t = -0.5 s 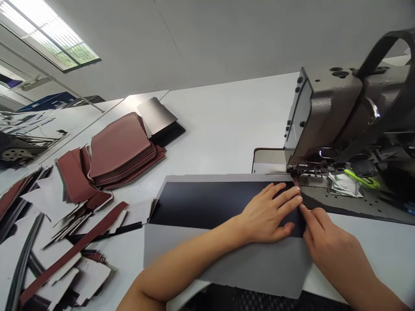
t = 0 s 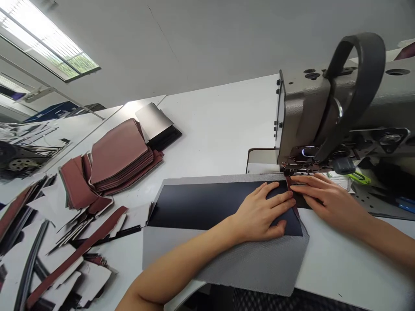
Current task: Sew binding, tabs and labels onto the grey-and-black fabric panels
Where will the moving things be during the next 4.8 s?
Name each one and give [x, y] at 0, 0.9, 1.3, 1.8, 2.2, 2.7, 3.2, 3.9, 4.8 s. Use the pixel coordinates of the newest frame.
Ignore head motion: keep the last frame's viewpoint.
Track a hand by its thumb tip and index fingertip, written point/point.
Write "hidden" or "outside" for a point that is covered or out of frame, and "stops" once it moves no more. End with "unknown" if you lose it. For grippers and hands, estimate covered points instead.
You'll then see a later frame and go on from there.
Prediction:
grey-and-black fabric panel: [226, 226] [227, 213] [225, 214] [225, 190] [224, 186] stops
left hand: [284, 223]/[294, 202] [288, 210]/[284, 199] [278, 217]/[284, 209] [275, 191]/[282, 186] [278, 190]/[281, 184] [288, 198]/[283, 195] [286, 195]/[279, 197] [286, 194]/[285, 192] [276, 196]/[284, 196]
right hand: [306, 193]/[290, 190] [301, 204]/[300, 209] [300, 209]/[293, 212] [301, 190]/[287, 189] [299, 188]/[289, 187] [297, 188]/[288, 187] [296, 188]/[288, 191] [290, 183]/[290, 185] [307, 192]/[289, 187]

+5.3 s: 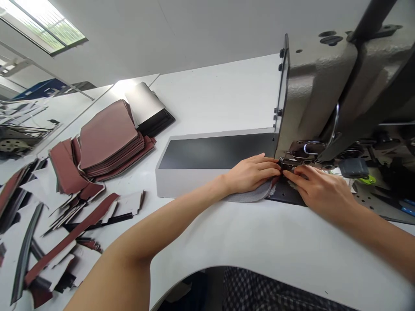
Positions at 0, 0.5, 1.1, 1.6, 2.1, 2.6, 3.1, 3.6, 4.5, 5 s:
grey-and-black fabric panel: [217, 167] [217, 167] [215, 208] [217, 202] [216, 200] [219, 174] [220, 169] [219, 170] [240, 234] [243, 240]
left hand: [271, 177]/[280, 178] [273, 178]/[282, 178] [279, 182]/[286, 175] [279, 189]/[293, 188] [285, 213]/[290, 199] [278, 183]/[283, 180] [277, 169]/[281, 170] [278, 171]/[281, 171] [282, 182]/[283, 169] [174, 236]/[182, 225]
right hand: [300, 181]/[284, 171] [298, 181]/[287, 175] [293, 194]/[286, 191] [306, 191]/[297, 193] [302, 193]/[287, 192] [302, 183]/[285, 176] [300, 182]/[287, 174] [301, 182]/[286, 175] [300, 189]/[285, 185] [297, 217]/[281, 215]

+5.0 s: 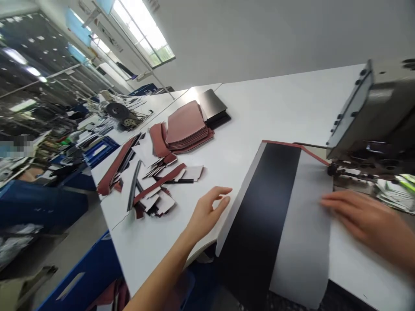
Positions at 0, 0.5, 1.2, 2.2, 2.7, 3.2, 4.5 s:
grey-and-black fabric panel: [280, 220] [280, 212] [284, 211] [285, 209] [285, 209] [284, 210] [280, 209]
small black fabric tab: hidden hidden hidden outside [361, 221] [335, 199] [329, 190]
lime green thread snips: [405, 182] [411, 181] [410, 194] stops
left hand: [231, 196]/[234, 193] [328, 217]/[332, 215] [319, 207]/[332, 210] [411, 282]/[409, 275] [355, 221]/[351, 219] [323, 198]/[325, 198] [317, 206]/[323, 195]
right hand: [338, 213]/[322, 208] outside outside outside [369, 233]/[364, 217] [341, 196]/[348, 214] [342, 202]/[326, 194]

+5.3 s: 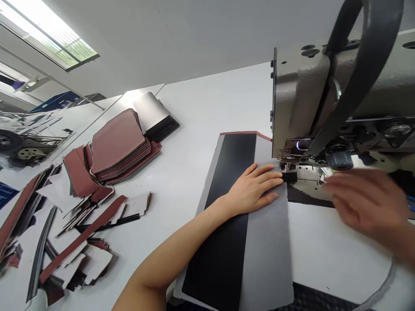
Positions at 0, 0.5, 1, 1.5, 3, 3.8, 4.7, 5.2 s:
grey-and-black fabric panel: [243, 220] [242, 212] [245, 200] [244, 199] [244, 195] [245, 178] stops
small black fabric tab: [289, 177] [283, 170] hidden hidden hidden hidden hidden hidden
small white printed label: hidden hidden hidden [349, 160] [281, 177] [273, 164] [271, 158] [271, 158]
small black fabric tab: hidden hidden hidden hidden hidden hidden [296, 217] [288, 179]
left hand: [276, 195]/[282, 181] [276, 186]/[281, 174] [275, 174]/[277, 166] [274, 188]/[280, 183] [279, 189]/[281, 181] [269, 177]/[275, 171] [296, 225]/[297, 219] [277, 179]/[276, 178]
right hand: [330, 180]/[322, 179] [296, 182]/[285, 174] [302, 198]/[290, 191] [352, 158]/[354, 162] [298, 180]/[283, 175] [378, 185]/[359, 170] [301, 214]/[292, 197] [294, 173]/[295, 181]

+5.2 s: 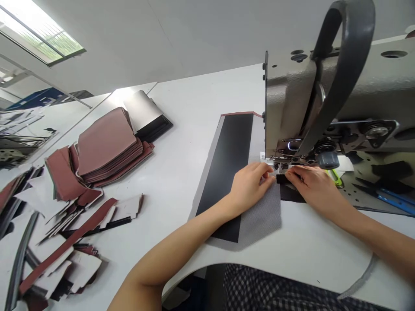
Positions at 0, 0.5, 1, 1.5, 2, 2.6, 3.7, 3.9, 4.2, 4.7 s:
grey-and-black fabric panel: [240, 177] [241, 178] [241, 177] [244, 161] [243, 158] [240, 161] [241, 150] [241, 150] [242, 149] [242, 144]
left hand: [272, 179]/[270, 178] [272, 196]/[277, 180] [272, 196]/[276, 182] [271, 174]/[273, 166] [268, 188]/[270, 176] [275, 209]/[273, 194] [264, 183]/[264, 186] [263, 180]/[268, 181] [265, 182]/[274, 181] [265, 175]/[274, 175]
right hand: [287, 174]/[288, 181] [285, 169]/[287, 178] [292, 183]/[278, 181] [292, 172]/[283, 171] [329, 184]/[328, 170] [292, 200]/[280, 193] [280, 181]/[277, 185] [278, 176]/[279, 182] [286, 178]/[278, 181] [291, 177]/[278, 173]

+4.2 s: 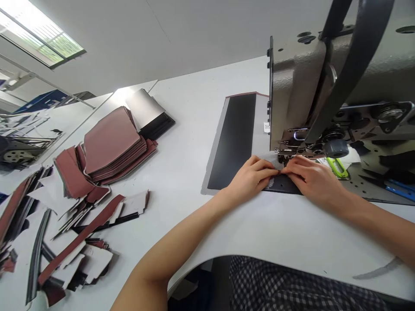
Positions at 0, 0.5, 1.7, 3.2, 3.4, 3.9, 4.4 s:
grey-and-black fabric panel: [245, 143] [245, 138] [243, 137] [242, 184] stops
left hand: [269, 175]/[279, 174] [269, 168]/[278, 167] [271, 164]/[277, 166] [202, 169]/[191, 152] [220, 176]/[220, 162] [274, 216]/[270, 189] [271, 213]/[270, 194]
right hand: [290, 171]/[282, 174] [296, 169]/[282, 166] [297, 170]/[284, 168] [296, 189]/[288, 178] [296, 189]/[285, 179] [295, 190]/[286, 181] [296, 201]/[285, 200]

